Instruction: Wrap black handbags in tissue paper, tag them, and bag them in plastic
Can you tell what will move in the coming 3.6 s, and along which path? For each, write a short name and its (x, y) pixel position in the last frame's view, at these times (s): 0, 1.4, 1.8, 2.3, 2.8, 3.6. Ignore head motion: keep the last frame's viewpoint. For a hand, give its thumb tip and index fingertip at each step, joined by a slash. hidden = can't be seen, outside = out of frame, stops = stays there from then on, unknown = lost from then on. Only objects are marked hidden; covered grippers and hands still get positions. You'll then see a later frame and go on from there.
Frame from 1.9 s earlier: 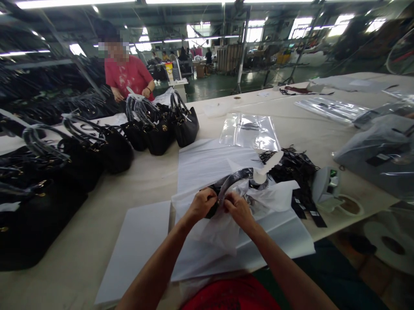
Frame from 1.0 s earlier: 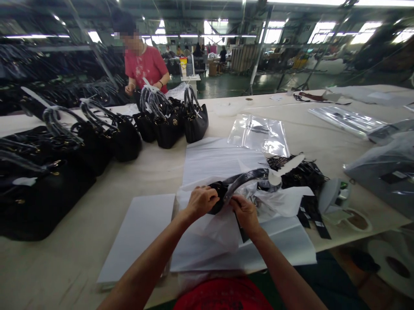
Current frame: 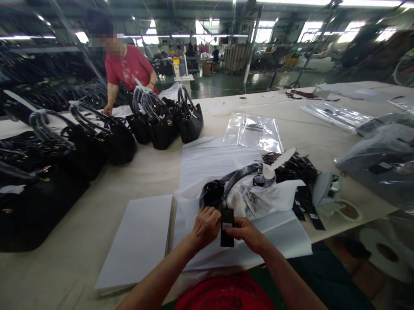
black hang tag: (227, 227) (226, 206) (210, 225) (227, 256) (254, 255) (255, 236)
white tissue wrap: (249, 205) (253, 202) (253, 202) (253, 202) (243, 212) (228, 212)
left hand: (218, 217)/(219, 223) (219, 219)/(223, 213) (205, 247)/(207, 240) (218, 292)/(225, 287) (227, 232)/(230, 229) (192, 203)/(189, 209)
right hand: (228, 231)/(226, 227) (224, 216)/(231, 209) (231, 213)/(234, 209) (230, 224)/(227, 232) (242, 221)/(241, 227) (246, 210)/(243, 214)

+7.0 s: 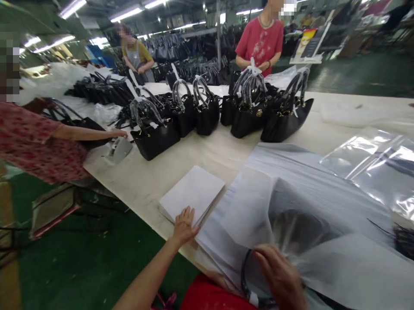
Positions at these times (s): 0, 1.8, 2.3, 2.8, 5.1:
black handbag: (298, 245) (280, 268) (266, 247) stops
white tissue wrap: (310, 254) (403, 309) (396, 262) (371, 307) hidden
white paper sheet: (192, 195) (295, 203) (300, 215) (304, 224) hidden
clear plastic bag: (375, 168) (375, 168) (375, 168) (375, 168) outside
left hand: (195, 227)/(193, 210) (245, 206)/(262, 204) unknown
right hand: (251, 251)/(245, 243) (294, 237)/(286, 224) outside outside (355, 169)/(349, 173)

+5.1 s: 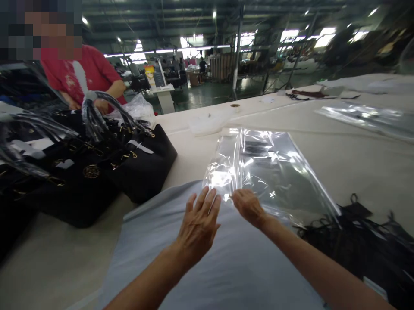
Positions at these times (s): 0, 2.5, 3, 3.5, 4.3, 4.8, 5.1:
clear plastic bag: (265, 171) (223, 270) (219, 282) (212, 283) outside outside outside
left hand: (212, 221)/(217, 203) outside outside outside outside outside outside

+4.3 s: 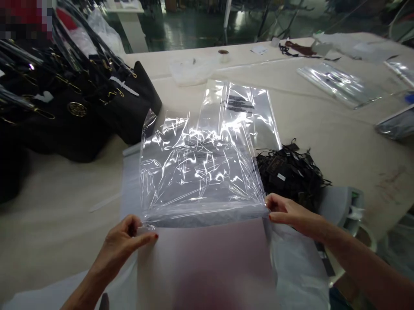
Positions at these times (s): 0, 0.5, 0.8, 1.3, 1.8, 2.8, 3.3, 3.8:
black handbag: (204, 220) hidden hidden hidden hidden (212, 234) (209, 261) (204, 308)
white tissue wrap: (288, 258) (288, 258) (288, 258) hidden hidden (214, 221) (212, 258) outside
white paper sheet: (204, 267) (210, 270) (217, 265) (226, 261) (226, 267) (218, 277) (213, 266) (207, 254)
clear plastic bag: (201, 168) (203, 166) (206, 171) (208, 180) (209, 176) (207, 193) (205, 213) (203, 247)
left hand: (155, 231)/(138, 232) (160, 228)/(137, 231) (154, 225)/(134, 241) (136, 250)/(136, 265) (144, 234)/(144, 247) (151, 272)/(157, 260) unknown
right hand: (266, 217)/(269, 211) (253, 217)/(273, 212) (254, 218)/(276, 224) (261, 228)/(271, 228) (259, 226)/(279, 229) (267, 229)/(263, 226) unknown

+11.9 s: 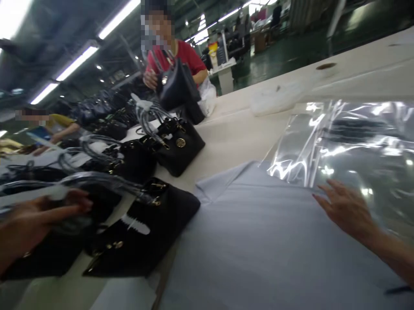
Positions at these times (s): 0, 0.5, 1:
black handbag: hidden (72, 295) outside
right hand: (313, 196)/(312, 187) outside outside

